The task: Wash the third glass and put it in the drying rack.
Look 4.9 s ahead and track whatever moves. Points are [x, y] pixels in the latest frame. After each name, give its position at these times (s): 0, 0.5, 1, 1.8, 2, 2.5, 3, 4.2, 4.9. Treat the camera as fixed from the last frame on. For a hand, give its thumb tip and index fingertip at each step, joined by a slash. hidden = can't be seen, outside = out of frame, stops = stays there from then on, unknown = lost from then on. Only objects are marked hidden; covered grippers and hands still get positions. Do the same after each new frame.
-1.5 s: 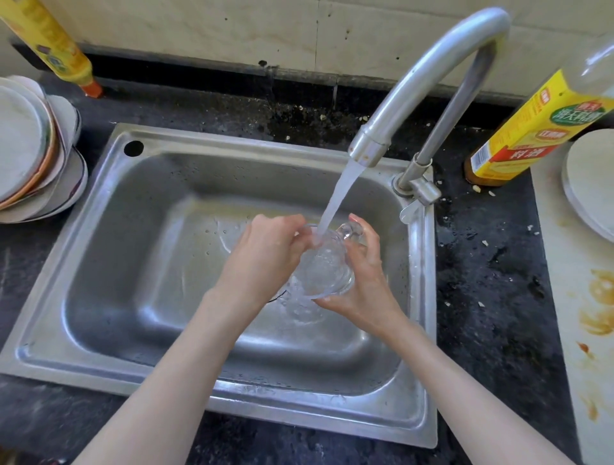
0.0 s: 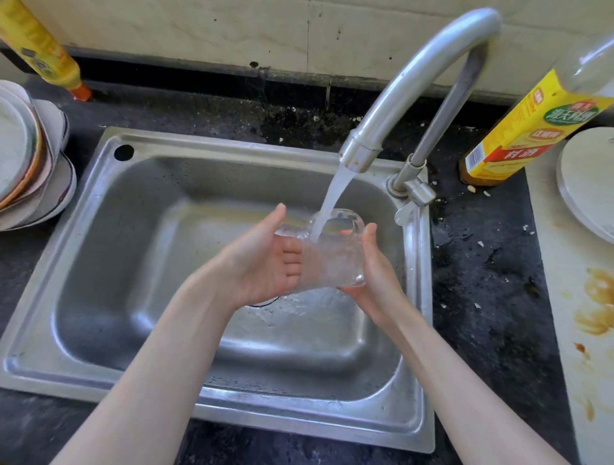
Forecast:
clear glass mug with handle: [321, 259] [316, 263] [321, 266] [335, 270] [330, 262] [324, 265] [325, 263] [333, 270] [332, 266]
left hand: [289, 206]/[328, 252] [319, 223]/[358, 249] [312, 218]/[349, 262] [365, 249]/[379, 280] [338, 254]/[347, 273] [356, 273]/[356, 282] [359, 259]/[357, 256] [372, 272]/[359, 293] [355, 250]/[352, 274]
right hand: [367, 221]/[333, 230] [360, 222]/[326, 226] [349, 223]/[321, 245] [356, 233]/[338, 251] [350, 237]/[334, 255] [338, 239]/[319, 256] [349, 227]/[322, 249] [352, 238]/[332, 261] [348, 243]/[327, 256]

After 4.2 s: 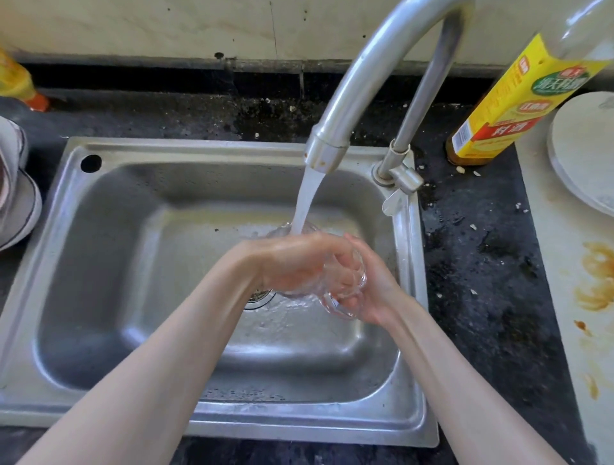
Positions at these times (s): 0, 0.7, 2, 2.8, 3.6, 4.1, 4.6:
clear glass mug with handle: [321, 270] [319, 267] [331, 260] [320, 268] [324, 247] [328, 245] [364, 257]
metal faucet lever handle: [394, 202] [394, 202] [394, 202] [394, 202] [420, 174] [414, 174] [414, 174]
left hand: [360, 271]/[350, 292] [340, 251]/[341, 273] [323, 282]/[312, 278] [332, 281]/[308, 282] [335, 248]/[317, 254] [301, 239]/[302, 255] [334, 303]/[289, 222]
right hand: [339, 233]/[320, 260] [335, 240]/[314, 256] [339, 258]/[319, 267] [375, 218]/[371, 215] [422, 176]/[409, 183] [366, 245]/[351, 248] [352, 280]/[388, 206]

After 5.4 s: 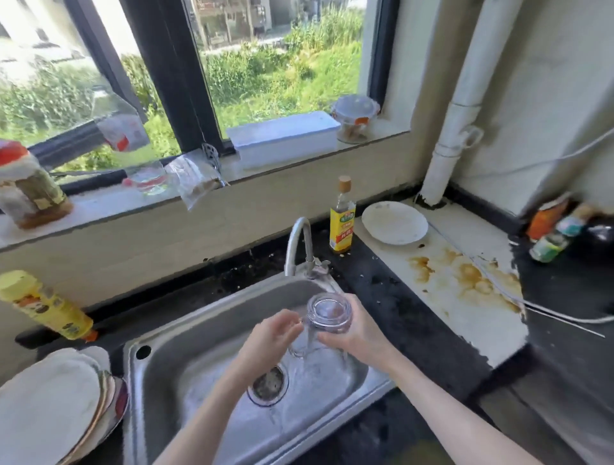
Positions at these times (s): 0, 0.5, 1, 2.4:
clear glass mug with handle: [323, 321] outside hidden hidden
left hand: [306, 325]/[304, 322] outside/[546, 444] unknown
right hand: [313, 342]/[328, 302] outside unknown

